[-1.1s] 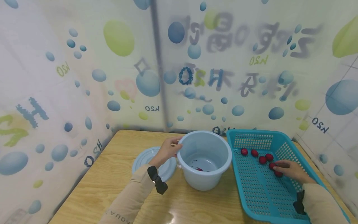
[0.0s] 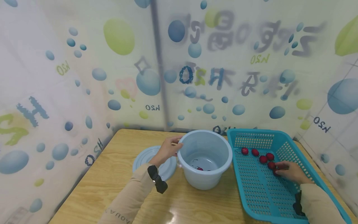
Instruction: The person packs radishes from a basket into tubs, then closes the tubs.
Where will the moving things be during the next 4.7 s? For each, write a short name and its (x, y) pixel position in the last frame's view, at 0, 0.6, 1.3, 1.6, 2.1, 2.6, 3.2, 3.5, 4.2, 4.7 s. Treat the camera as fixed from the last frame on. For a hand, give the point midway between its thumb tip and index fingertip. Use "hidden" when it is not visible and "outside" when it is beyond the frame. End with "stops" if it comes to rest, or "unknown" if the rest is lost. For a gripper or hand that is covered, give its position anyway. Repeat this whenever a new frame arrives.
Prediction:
red radish: (276, 172) (276, 173) (276, 173) (276, 168) (270, 157) (256, 150) (236, 140) (221, 139) (206, 155) (202, 158)
right hand: (274, 168) (275, 171) (274, 172) (272, 168) (267, 157) (253, 149) (234, 139) (217, 138) (206, 143) (212, 139)

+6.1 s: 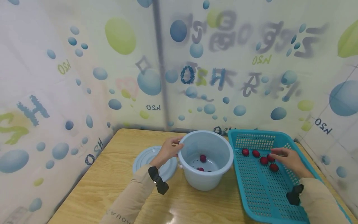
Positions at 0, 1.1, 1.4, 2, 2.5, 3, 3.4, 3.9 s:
red radish: (274, 167) (273, 167) (273, 164) (267, 150) (251, 139) (229, 135) (214, 139) (211, 144)
right hand: (270, 153) (270, 165) (270, 162) (262, 149) (247, 139) (225, 134) (210, 139) (207, 144)

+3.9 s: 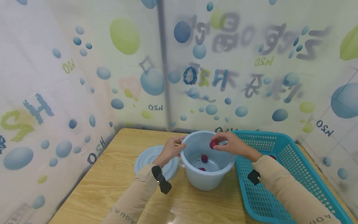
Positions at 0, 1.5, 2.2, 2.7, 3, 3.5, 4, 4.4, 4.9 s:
red radish: (214, 144) (210, 163) stops
red radish: (265, 162) (265, 162) (265, 161) (265, 162) (264, 163) (265, 163) (263, 156) (259, 149) (252, 141)
right hand: (209, 144) (261, 148) (265, 158) (263, 160) (262, 161) (262, 162) (260, 156) (255, 148) (249, 140)

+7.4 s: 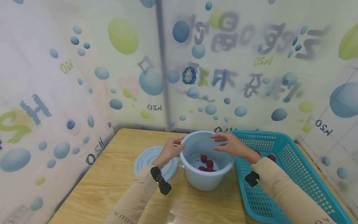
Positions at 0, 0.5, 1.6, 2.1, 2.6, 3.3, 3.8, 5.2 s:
red radish: (271, 158) (271, 158) (271, 158) (271, 156) (268, 157) (265, 159) (266, 159) (248, 137)
right hand: (209, 143) (231, 136) (268, 148) (270, 155) (268, 157) (263, 160) (264, 159) (246, 136)

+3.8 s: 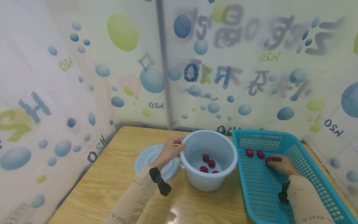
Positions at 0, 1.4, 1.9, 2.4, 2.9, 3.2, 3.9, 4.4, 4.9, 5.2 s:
red radish: (270, 161) (252, 138) (230, 140) (215, 139) (214, 144) (212, 147) (218, 166) stops
right hand: (268, 160) (249, 137) (226, 139) (211, 140) (210, 145) (210, 145) (219, 138) (243, 130) (259, 137) (262, 143)

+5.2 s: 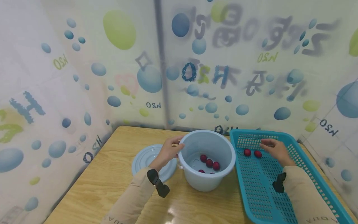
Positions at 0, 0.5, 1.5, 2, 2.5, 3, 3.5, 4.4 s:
red radish: (258, 154) (258, 153) (254, 157) (256, 159) (258, 150) (255, 142) (246, 137) (216, 143)
right hand: (259, 143) (257, 152) (251, 156) (252, 158) (252, 148) (251, 138) (243, 132) (211, 139)

